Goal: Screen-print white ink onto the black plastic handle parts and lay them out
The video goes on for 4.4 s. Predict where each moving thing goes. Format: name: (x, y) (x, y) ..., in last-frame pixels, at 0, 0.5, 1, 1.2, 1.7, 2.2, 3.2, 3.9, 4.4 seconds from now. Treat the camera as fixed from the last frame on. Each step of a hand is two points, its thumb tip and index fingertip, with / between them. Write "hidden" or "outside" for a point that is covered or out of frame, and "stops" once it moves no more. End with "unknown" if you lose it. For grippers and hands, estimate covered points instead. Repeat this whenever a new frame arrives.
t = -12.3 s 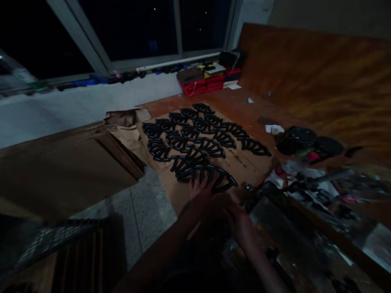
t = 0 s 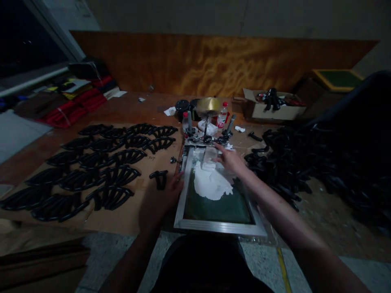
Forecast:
aluminium printing screen with yellow edge: (216, 188) (227, 153) (227, 153) (227, 153) (227, 152) (215, 188) (213, 188) (231, 155) (231, 155)
small ink-covered squeegee: (210, 157) (212, 135) (212, 135) (212, 135) (212, 135) (212, 135) (210, 188) (212, 135) (212, 135)
black plastic handle: hidden (208, 185) (144, 182) (146, 181) (147, 182) (147, 182) (147, 182) (147, 182) hidden
black plastic handle: hidden hidden hidden (241, 185) (206, 187) hidden hidden (208, 185) hidden
right hand: (219, 156)/(217, 145) (215, 188)/(216, 185) (241, 190)/(232, 188) (247, 193)/(240, 187) (216, 191)/(205, 185) (240, 167)/(237, 163) (210, 189)/(204, 185) (216, 187)/(216, 186) (232, 188)/(233, 180)

